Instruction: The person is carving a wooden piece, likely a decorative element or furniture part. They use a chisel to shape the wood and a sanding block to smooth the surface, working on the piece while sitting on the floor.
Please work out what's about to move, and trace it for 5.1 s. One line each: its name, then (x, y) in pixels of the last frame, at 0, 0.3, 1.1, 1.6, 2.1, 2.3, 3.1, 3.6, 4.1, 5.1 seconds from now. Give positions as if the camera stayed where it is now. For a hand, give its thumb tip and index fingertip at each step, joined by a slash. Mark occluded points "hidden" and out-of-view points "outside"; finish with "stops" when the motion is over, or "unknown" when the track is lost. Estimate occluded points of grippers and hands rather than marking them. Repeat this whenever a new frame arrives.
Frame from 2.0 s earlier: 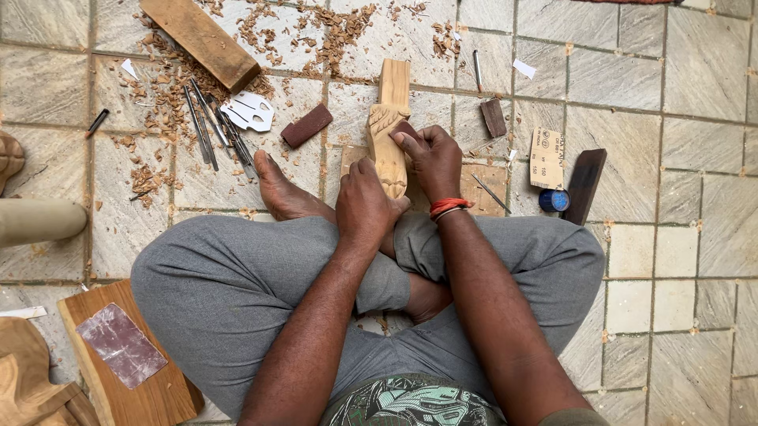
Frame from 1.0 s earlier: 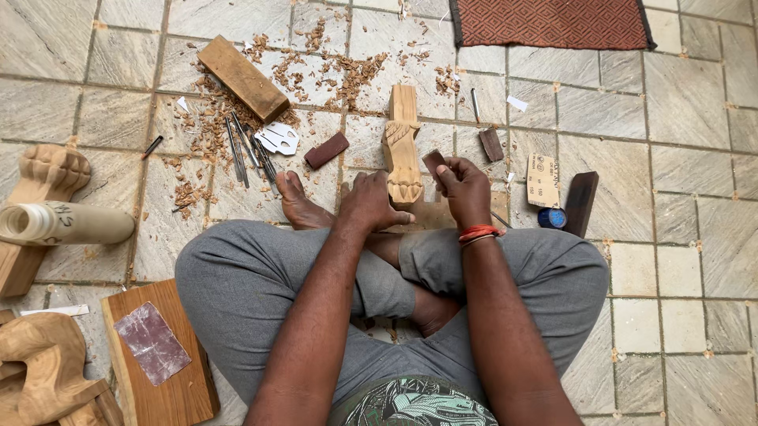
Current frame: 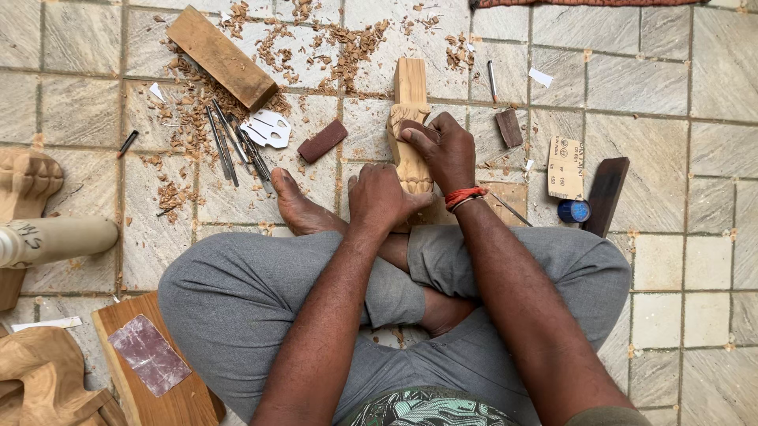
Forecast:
carved wooden paw-foot furniture leg: (410, 128) (403, 119) (399, 127) (398, 126) (399, 124) (399, 123) (401, 117) (400, 120) (395, 106) (399, 122)
small folded maroon sandpaper piece: (410, 128) (414, 138) (386, 145) (389, 142) (387, 125) (386, 141) (380, 115) (408, 119) (405, 117) (414, 100)
left hand: (434, 201)/(390, 180) (407, 158)/(404, 136) (395, 153)/(380, 156) (397, 147)/(384, 151) (391, 133)/(376, 139) (402, 147)/(383, 151) (389, 123)/(378, 130) (409, 120)/(393, 121) (404, 120)/(385, 120) (412, 104)/(397, 110)
right hand: (405, 129)/(429, 135) (435, 137)/(427, 154) (411, 138)/(405, 137) (409, 135)/(401, 132) (411, 132)/(402, 126) (412, 131)/(404, 125) (414, 127)/(406, 122) (418, 122)/(401, 127) (412, 135)/(402, 128) (407, 140)/(394, 135)

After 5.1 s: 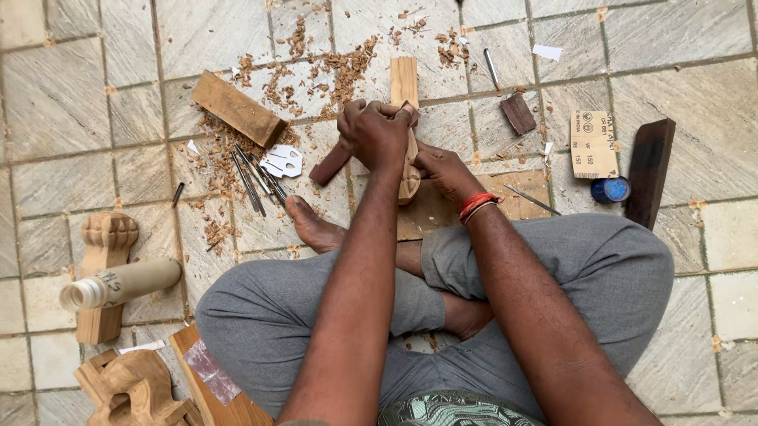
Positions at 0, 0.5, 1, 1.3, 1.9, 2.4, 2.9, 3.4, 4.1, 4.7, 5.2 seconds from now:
small folded maroon sandpaper piece: (409, 108) (407, 107) (404, 130) (405, 109) hidden hidden hidden hidden hidden hidden hidden
left hand: (408, 113)/(394, 122) (410, 112)/(390, 116) (408, 135)/(389, 142) (408, 113)/(386, 116) (391, 135)/(391, 129) (389, 144)/(399, 131) (386, 148)/(397, 135) (384, 145)/(398, 133) (409, 140)/(404, 120) (400, 155)/(409, 145) (383, 160)/(407, 147)

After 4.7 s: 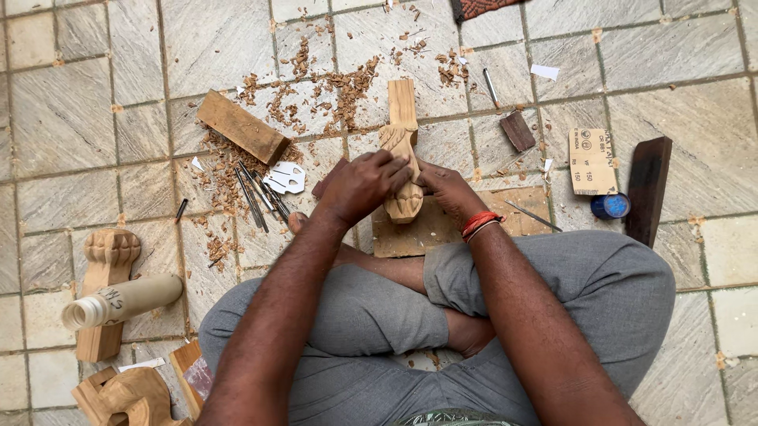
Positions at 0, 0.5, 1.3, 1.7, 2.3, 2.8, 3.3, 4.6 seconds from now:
small folded maroon sandpaper piece: hidden hidden hidden (402, 158) (423, 170) (423, 160) (419, 138) (416, 141)
left hand: (401, 177)/(409, 168) (384, 182)/(408, 170) (406, 152)/(416, 138) (404, 170)/(397, 153) (430, 210)/(388, 190) (424, 215)/(394, 193) (428, 215)/(394, 191) (431, 215)/(398, 193)
right hand: (420, 172)/(414, 163) (420, 170)/(413, 162) (424, 174)/(421, 164) (409, 174)/(410, 153) (418, 171)/(428, 172) (411, 161)/(427, 167) (419, 142)/(440, 153) (413, 149)/(435, 159)

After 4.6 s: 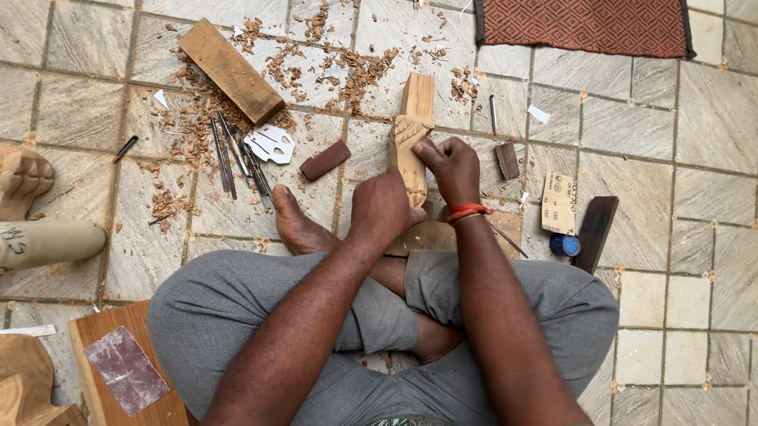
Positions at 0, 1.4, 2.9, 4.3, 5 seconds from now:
right hand: (418, 150)/(436, 166) (410, 150)/(440, 164) (428, 155)/(455, 173) (408, 157)/(441, 171) (421, 158)/(447, 175)

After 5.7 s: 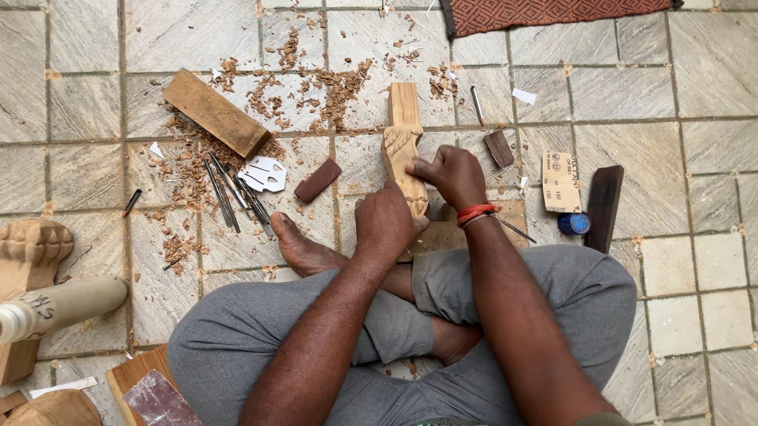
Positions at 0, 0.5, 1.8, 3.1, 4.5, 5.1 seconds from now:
carved wooden paw-foot furniture leg: (403, 150) (402, 153) (402, 160) (356, 207) (339, 171) (341, 170)
small folded maroon sandpaper piece: (415, 164) (413, 141) (502, 133) (415, 208) (412, 214) (393, 200)
left hand: (424, 225)/(389, 201) (424, 226)/(390, 200) (404, 176)/(371, 170) (349, 188)/(307, 174) (317, 122)/(294, 118) (315, 126)/(289, 119)
right hand: (407, 168)/(438, 175) (412, 146)/(440, 162) (498, 130)/(502, 147) (426, 205)/(422, 198) (414, 216)/(416, 218) (398, 209)/(405, 209)

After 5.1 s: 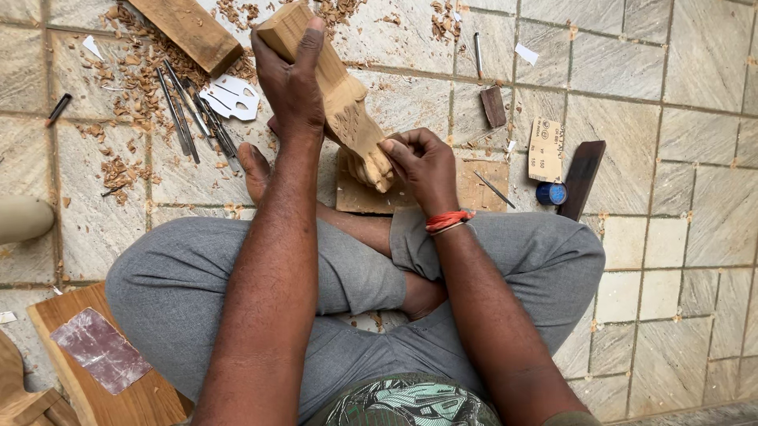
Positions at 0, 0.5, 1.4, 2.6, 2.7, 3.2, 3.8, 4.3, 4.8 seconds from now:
small folded maroon sandpaper piece: (388, 142) (394, 161) (407, 159) (385, 146) (388, 147) (393, 167) (391, 163) (392, 143) (391, 140)
left hand: (317, 39)/(280, 27) (311, 32)/(278, 23) (317, 41)/(277, 30) (309, 38)/(278, 32) (305, 34)/(276, 26) (290, 36)/(266, 36) (289, 33)/(271, 38) (291, 40)/(279, 41) (297, 31)/(284, 43)
right hand: (394, 153)/(400, 153) (391, 158)/(396, 153) (404, 170)/(414, 170) (383, 159)/(395, 160) (386, 158)/(397, 159) (380, 162)/(394, 163) (378, 153)/(390, 156) (385, 151)/(393, 153) (386, 144)/(399, 147)

